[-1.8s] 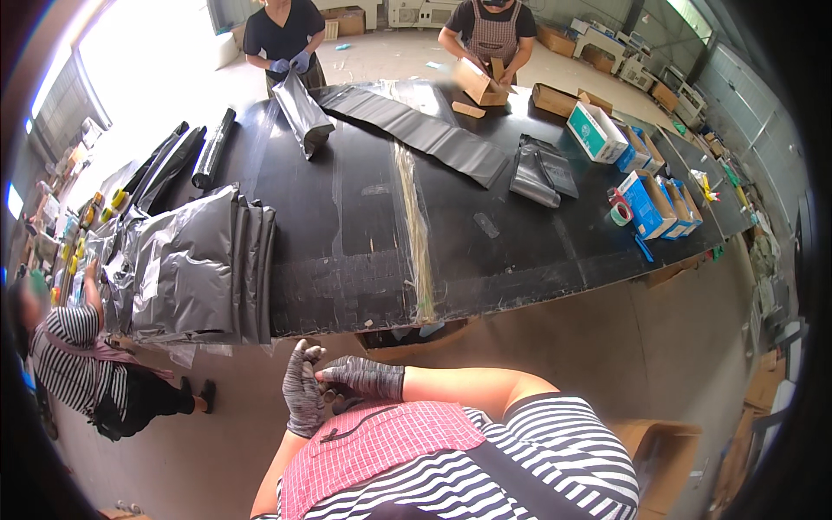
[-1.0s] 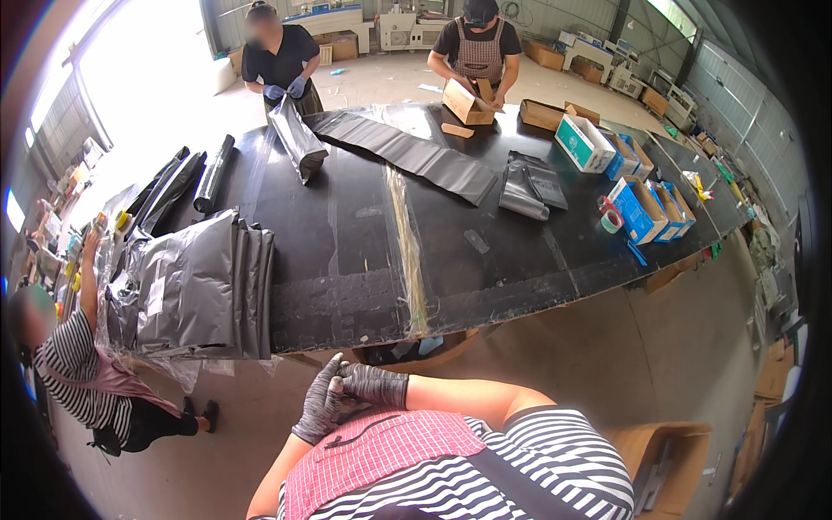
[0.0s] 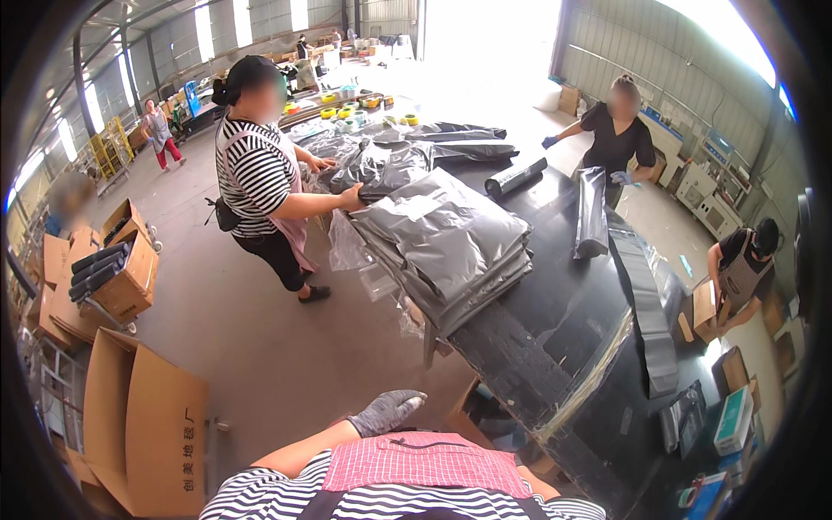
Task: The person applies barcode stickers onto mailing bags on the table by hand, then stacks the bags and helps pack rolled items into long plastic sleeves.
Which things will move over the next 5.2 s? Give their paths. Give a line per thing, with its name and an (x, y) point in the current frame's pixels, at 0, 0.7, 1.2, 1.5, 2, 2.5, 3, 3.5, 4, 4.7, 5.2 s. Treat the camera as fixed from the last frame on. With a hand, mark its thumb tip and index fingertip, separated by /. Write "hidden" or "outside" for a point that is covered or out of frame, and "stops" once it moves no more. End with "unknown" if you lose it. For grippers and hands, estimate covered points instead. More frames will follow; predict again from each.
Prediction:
stack of gray mailing bags: (442, 244) (442, 244) (445, 243) (433, 232) (410, 220) stops
black rolled mat: (516, 177) (516, 177) (516, 177) (516, 177) (516, 177) (514, 175) (511, 180) (527, 189) (557, 209) (588, 222) (588, 222)
left hand: (419, 402)/(424, 398) (323, 373)/(333, 374) (334, 330)/(341, 331) (353, 283)/(360, 282) (468, 184)/(473, 181) (502, 186)/(499, 184) (495, 192)/(487, 178) (524, 218)/(509, 203) (539, 271)/(539, 251) (486, 328)/(493, 306) (479, 330)/(486, 307)
right hand: (491, 459)/(497, 458) (442, 392)/(442, 397) (494, 301)/(495, 304) (473, 284)/(476, 284) (472, 291)/(481, 291) (536, 350)/(556, 346) (531, 343)/(551, 340) (533, 345)/(553, 340) (533, 341)/(552, 338) (656, 383)/(660, 397) (656, 375)/(653, 391)

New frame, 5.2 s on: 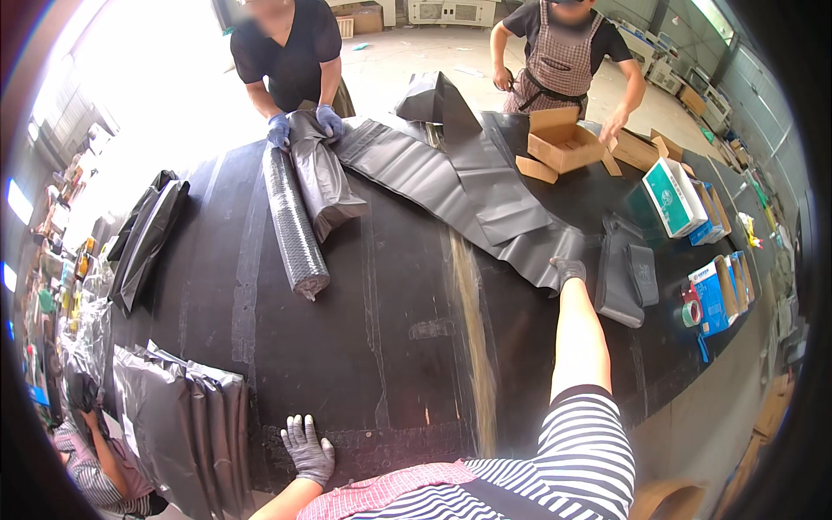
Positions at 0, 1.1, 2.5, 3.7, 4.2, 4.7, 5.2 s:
long gray plastic sleeves: (474, 195) (489, 206) (474, 195) (484, 198) (490, 198) (463, 164) (456, 164)
right hand: (551, 257)/(563, 270) (563, 271)/(558, 273) (525, 252)/(524, 258) (558, 281)/(578, 282) (573, 276)/(576, 280) (499, 211)/(494, 177) (488, 200)/(498, 195)

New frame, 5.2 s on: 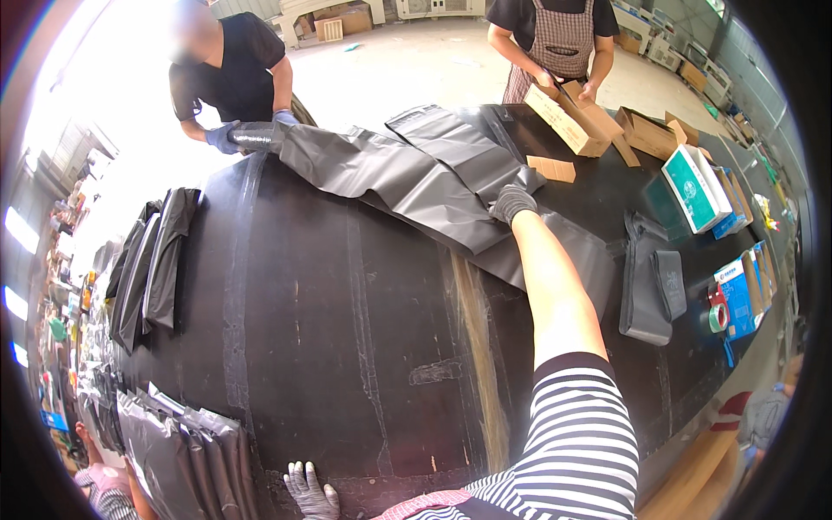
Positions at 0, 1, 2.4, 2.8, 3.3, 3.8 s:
long gray plastic sleeves: (455, 172) (469, 211) (432, 187) (454, 185) (528, 218) (527, 254)
left hand: (331, 487)/(308, 464) (331, 483)/(309, 462) (340, 482)/(319, 463) (343, 477)/(322, 457) (343, 467)/(322, 447) (347, 482)/(328, 461)
right hand: (495, 208)/(506, 201) (562, 277)/(604, 257) (488, 213)/(498, 222) (527, 207)/(518, 210) (574, 303)/(581, 307) (450, 447)/(456, 425)

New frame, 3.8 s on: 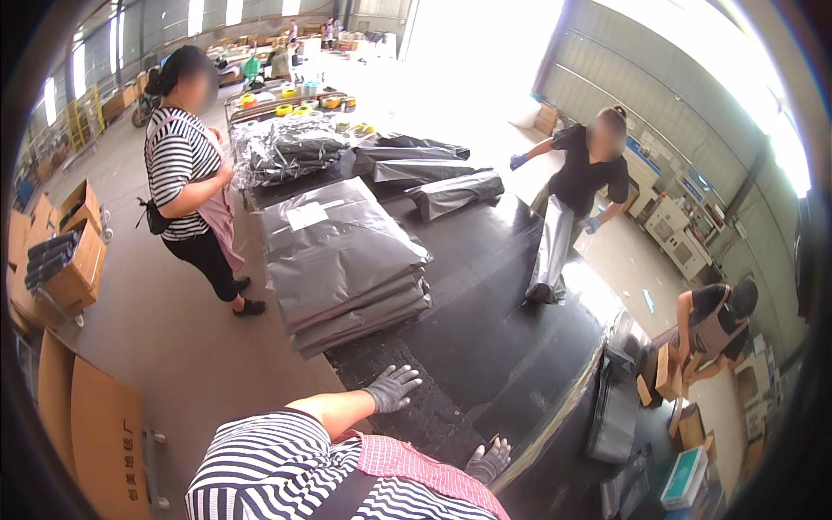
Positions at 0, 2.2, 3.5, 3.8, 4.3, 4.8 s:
black rolled mat: hidden hidden (557, 328) (557, 328) (558, 333) (529, 398)
roll wrapped in gray sleeve: (458, 192) (459, 205) (469, 411) (466, 355) (483, 342) (499, 371)
left hand: (409, 402)/(420, 380) (430, 215)/(426, 202) (493, 327)/(507, 312) (491, 310)/(497, 297) (486, 372)/(459, 337) (481, 385)/(484, 367)
right hand: (480, 449)/(499, 441) (471, 413)/(490, 415) (441, 466)/(481, 461) (438, 424)/(471, 410) (528, 368)/(563, 370) (458, 455)/(508, 454)

